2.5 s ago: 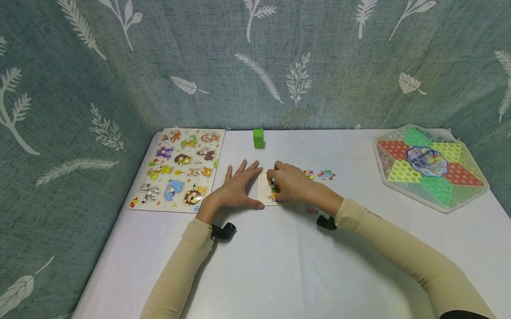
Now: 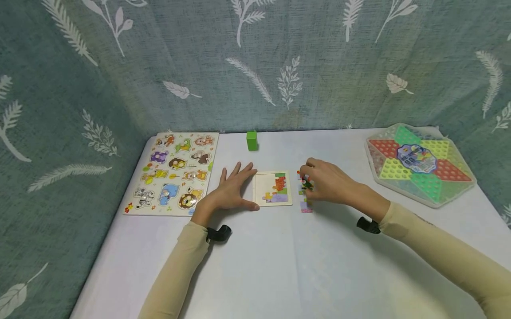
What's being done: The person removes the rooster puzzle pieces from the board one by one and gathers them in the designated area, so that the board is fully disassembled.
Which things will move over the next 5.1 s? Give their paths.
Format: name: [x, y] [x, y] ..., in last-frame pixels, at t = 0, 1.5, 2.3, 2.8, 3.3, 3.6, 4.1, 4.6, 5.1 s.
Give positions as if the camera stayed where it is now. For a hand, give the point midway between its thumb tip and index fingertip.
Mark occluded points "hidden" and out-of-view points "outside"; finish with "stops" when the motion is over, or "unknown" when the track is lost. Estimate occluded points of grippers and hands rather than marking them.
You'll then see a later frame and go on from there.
green and red multicolored center puzzle piece: [307, 185] [323, 188] stops
right hand: [299, 185] [314, 193] [307, 185] [293, 185] [278, 189] [272, 191] [263, 196] [262, 199] [263, 200]

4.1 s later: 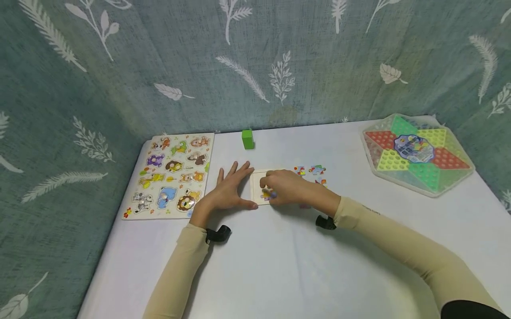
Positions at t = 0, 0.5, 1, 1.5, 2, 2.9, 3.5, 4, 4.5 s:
yellow and purple edge puzzle piece: [266, 196] [267, 195] [267, 194] [266, 194] [266, 193] [287, 203] [304, 202] [320, 200] [322, 200]
right hand: [260, 194] [259, 198] [260, 199] [260, 197] [260, 196] [279, 207] [296, 207] [310, 204] [312, 204]

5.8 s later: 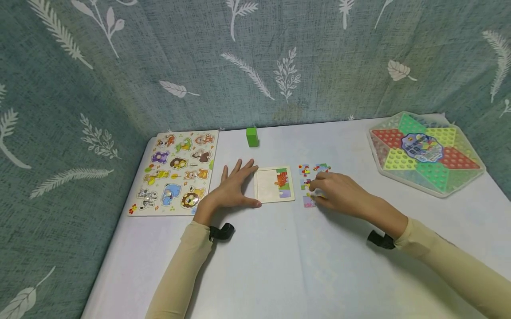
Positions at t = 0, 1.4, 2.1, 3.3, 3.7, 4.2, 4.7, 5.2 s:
green and red corner puzzle piece: [281, 174] [280, 175] [278, 174] [277, 176] [279, 176] [278, 173] [285, 170] [305, 166]
right hand: [306, 196] [270, 180] [269, 179] [271, 180] [270, 178] [268, 172] [273, 171] [293, 169]

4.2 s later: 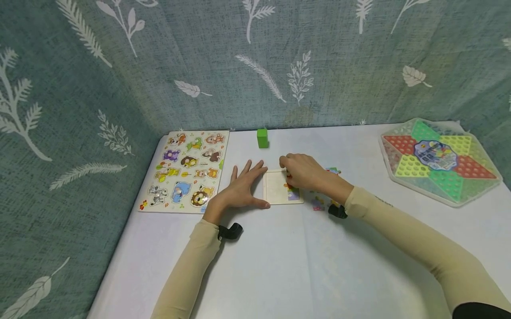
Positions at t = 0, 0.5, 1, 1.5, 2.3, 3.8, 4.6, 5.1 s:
green and red corner puzzle piece: [288, 175] [296, 173] [316, 170] [333, 166] [352, 165] hidden [352, 170] [352, 170]
right hand: [278, 173] [283, 173] [303, 171] [320, 169] [339, 168] [330, 171] [298, 176] [287, 181]

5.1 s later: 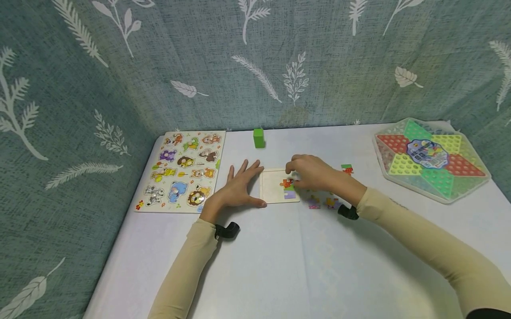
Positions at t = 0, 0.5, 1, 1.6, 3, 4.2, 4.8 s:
orange-red and green edge puzzle piece: [287, 184] [287, 184] [286, 184] [285, 182] [300, 177] [332, 179] [346, 180]
right hand: [283, 180] [277, 186] [277, 188] [276, 186] [288, 181] [322, 183] [333, 184]

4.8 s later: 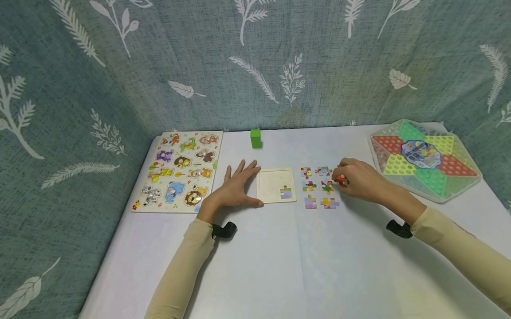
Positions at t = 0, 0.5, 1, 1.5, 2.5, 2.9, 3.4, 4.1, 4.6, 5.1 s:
right hand: [329, 184] [335, 187] [336, 188] [329, 186] [292, 187] [282, 188] [277, 192] [275, 195] [276, 193] [283, 193]

